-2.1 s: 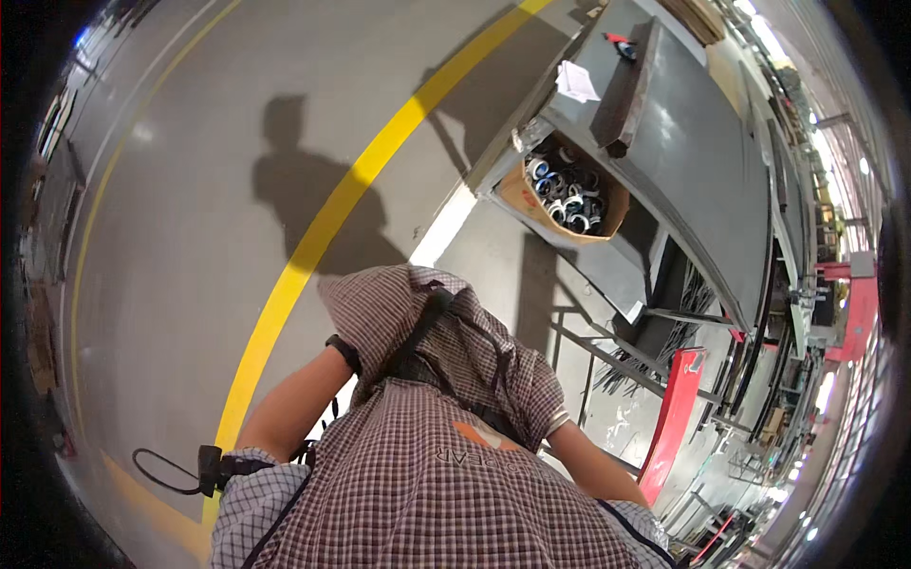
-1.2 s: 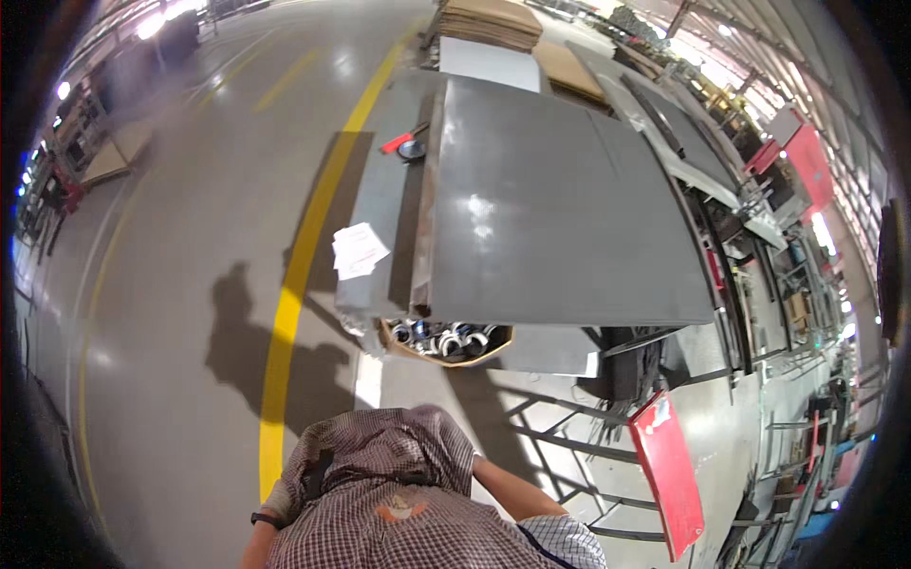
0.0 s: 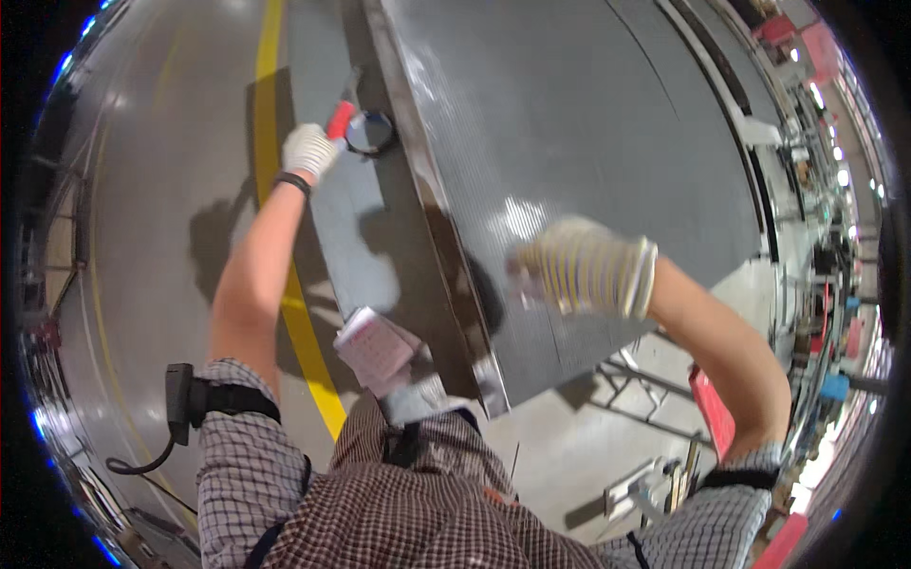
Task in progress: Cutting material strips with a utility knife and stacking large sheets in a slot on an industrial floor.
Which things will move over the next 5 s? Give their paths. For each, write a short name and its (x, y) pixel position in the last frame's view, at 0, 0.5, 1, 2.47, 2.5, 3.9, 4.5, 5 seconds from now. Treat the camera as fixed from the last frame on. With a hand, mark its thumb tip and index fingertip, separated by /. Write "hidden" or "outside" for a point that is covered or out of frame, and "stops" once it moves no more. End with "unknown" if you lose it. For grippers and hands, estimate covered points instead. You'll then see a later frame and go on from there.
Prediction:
red-handled knife: (344, 108) (513, 141) (662, 227) (529, 188) (520, 182) (487, 178) (481, 189) (559, 233)
left hand: (345, 136)/(324, 143) (457, 208)/(448, 168) (379, 179)/(363, 116) (487, 82)/(486, 44) (486, 85)/(485, 46) unknown
right hand: (527, 299)/(530, 281) (468, 162)/(454, 160) (657, 236)/(662, 231) (518, 207)/(520, 220) (513, 201)/(516, 214) (492, 213)/(500, 170) (481, 227)/(482, 181) (544, 264)/(572, 237)

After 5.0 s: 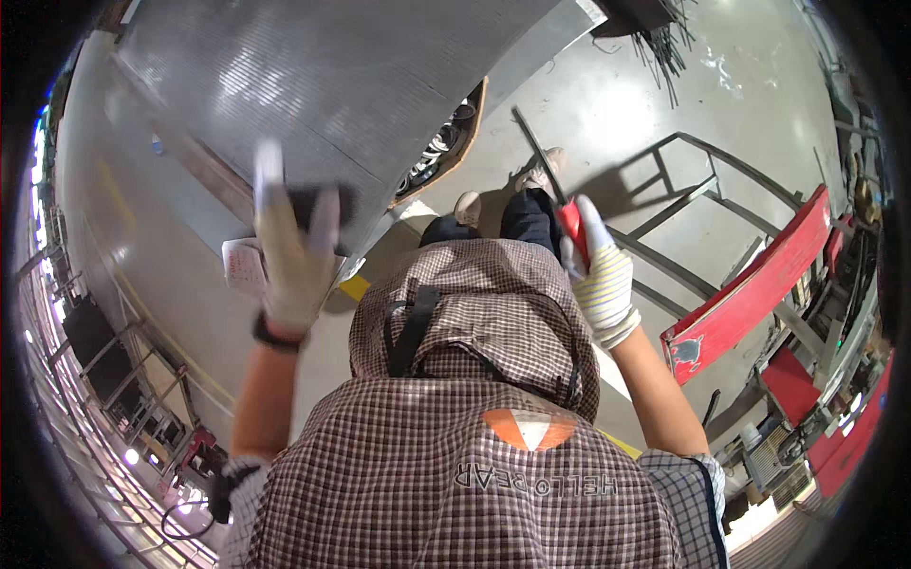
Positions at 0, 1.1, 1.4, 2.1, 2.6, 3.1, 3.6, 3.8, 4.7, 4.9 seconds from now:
red-handled knife: (564, 203) (300, 123) (300, 119) (539, 44) (493, 123) (507, 148) (483, 147) (473, 142) (383, 51) (388, 46)
left hand: (332, 187)/(280, 144) (339, 207)/(386, 194) (372, 227)/(404, 214) (382, 183)/(446, 178) (373, 128)/(430, 141) (389, 125)/(439, 145) (380, 124)/(434, 145) (374, 124)/(420, 138) (398, 144)/(436, 155) (407, 149)/(434, 145)
right hand: (565, 244)/(584, 197) (347, 115)/(335, 98) (344, 111)/(331, 93) (537, 90)/(543, 48) (538, 162)/(513, 99) (549, 194)/(531, 130) (522, 183)/(502, 129) (518, 187)/(498, 127) (438, 66)/(432, 48) (437, 63)/(437, 39)

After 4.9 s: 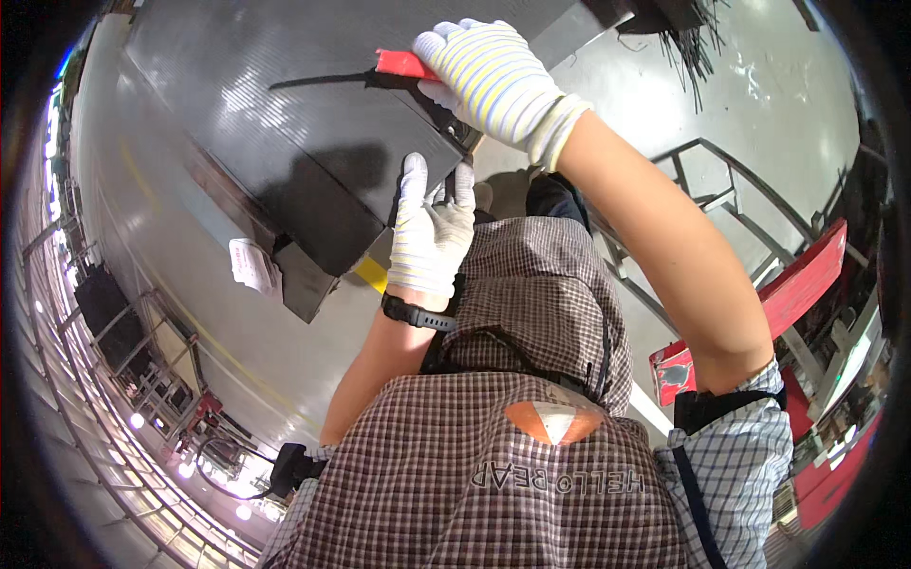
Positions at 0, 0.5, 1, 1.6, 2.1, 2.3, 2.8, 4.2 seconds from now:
red-handled knife: (382, 61) (613, 15) (572, 91) (501, 46) (539, 90) (563, 117) (669, 152) (671, 131)
left hand: (404, 163)/(434, 155) (441, 107)/(487, 125) (439, 79)/(470, 102) (464, 76)/(494, 86) (461, 67)/(495, 92) (450, 64)/(489, 95) (478, 42)/(520, 85) outside/(537, 46)
right hand: (432, 78)/(433, 53) (606, 56)/(619, 49) (614, 139)/(587, 72) (553, 89)/(520, 28) (580, 132)/(546, 76) (575, 142)/(547, 92) (675, 180)/(680, 137) (690, 159)/(671, 125)

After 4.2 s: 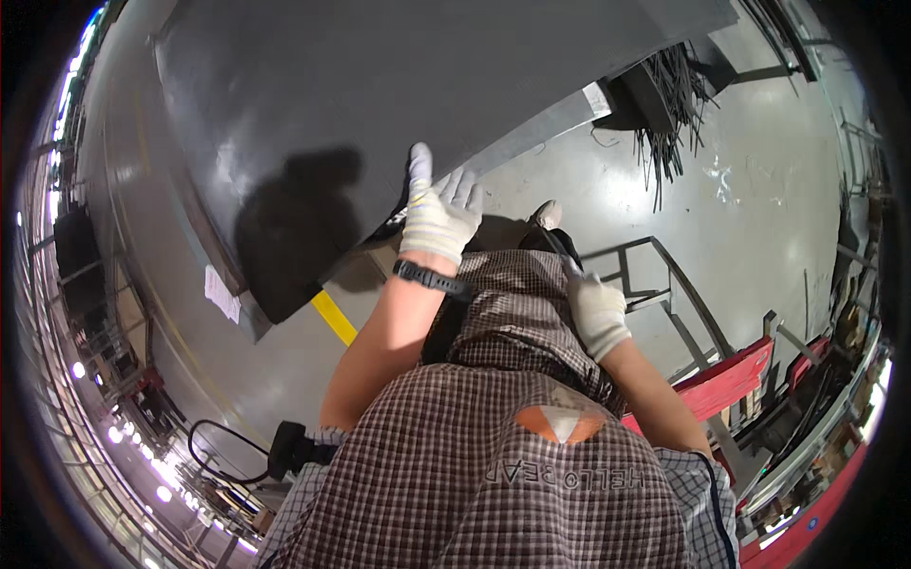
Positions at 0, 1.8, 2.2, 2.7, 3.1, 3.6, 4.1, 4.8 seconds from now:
red-handled knife: (564, 256) (775, 53) outside outside outside outside (695, 31) (672, 41)
left hand: (414, 144)/(455, 169) outside outside outside outside outside outside outside
right hand: (576, 283)/(565, 250) (774, 105)/(779, 80) (752, 26)/outside outside outside outside (712, 57)/(714, 58) (700, 41)/(698, 52)

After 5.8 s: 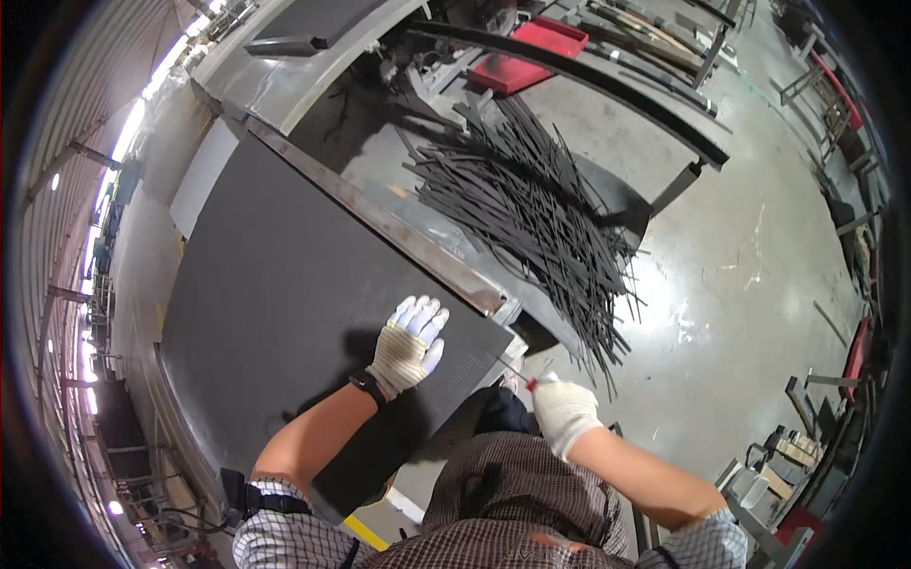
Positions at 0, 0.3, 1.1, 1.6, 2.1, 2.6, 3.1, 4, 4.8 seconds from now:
red-handled knife: (530, 383) (533, 382) (408, 417) (331, 358) (331, 358) (331, 358) (331, 358) (331, 358) (302, 381)
long dark gray material strip: (444, 300) (444, 300) (444, 300) (432, 269) (443, 277) (494, 305) (683, 437) (414, 257) hidden
left hand: (436, 343)/(443, 312) (436, 339)/(447, 310) (437, 331)/(442, 308) (447, 336)/(451, 313) (448, 332)/(450, 313) (447, 331)/(452, 310) (442, 330)/(447, 313) (448, 338)/(451, 325) (440, 517)/(441, 503)
right hand: (529, 383)/(536, 383) (544, 387)/(550, 385) (442, 453)/(449, 419) (460, 299)/(484, 281) (467, 308)/(494, 294) (535, 355)/(546, 333) (696, 408)/(701, 399) (375, 241)/(380, 205) (332, 398)/(328, 369)

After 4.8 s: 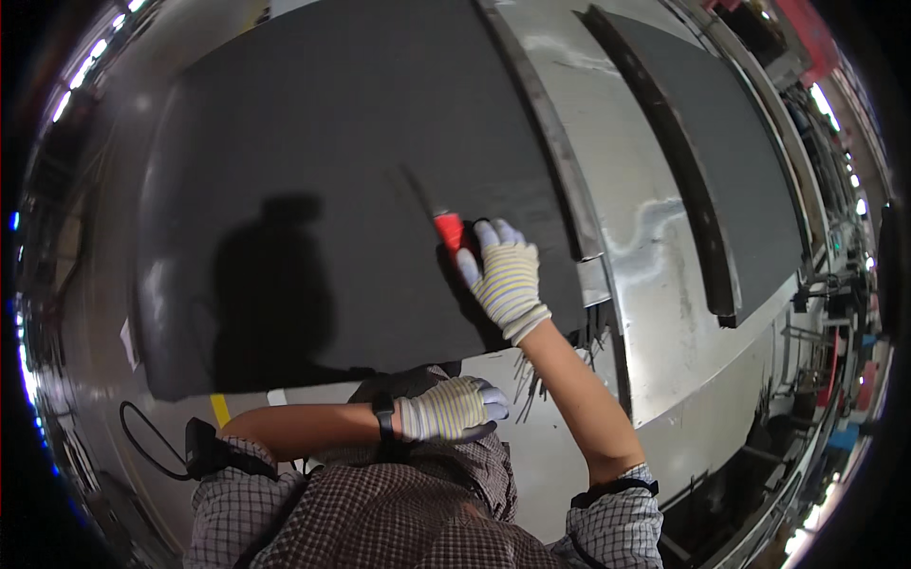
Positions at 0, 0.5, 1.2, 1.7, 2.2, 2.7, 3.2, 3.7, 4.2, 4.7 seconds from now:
red-handled knife: (446, 218) (470, 288) (204, 402) (215, 437) (211, 434) stops
left hand: (490, 427)/(499, 414) (351, 457)/(352, 444) (184, 386)/(189, 383) (185, 396)/(189, 391) stops
right hand: (464, 255)/(483, 229) (473, 320)/(472, 293) (211, 431)/(218, 410) (215, 454)/(231, 443) (212, 449)/(226, 438) stops

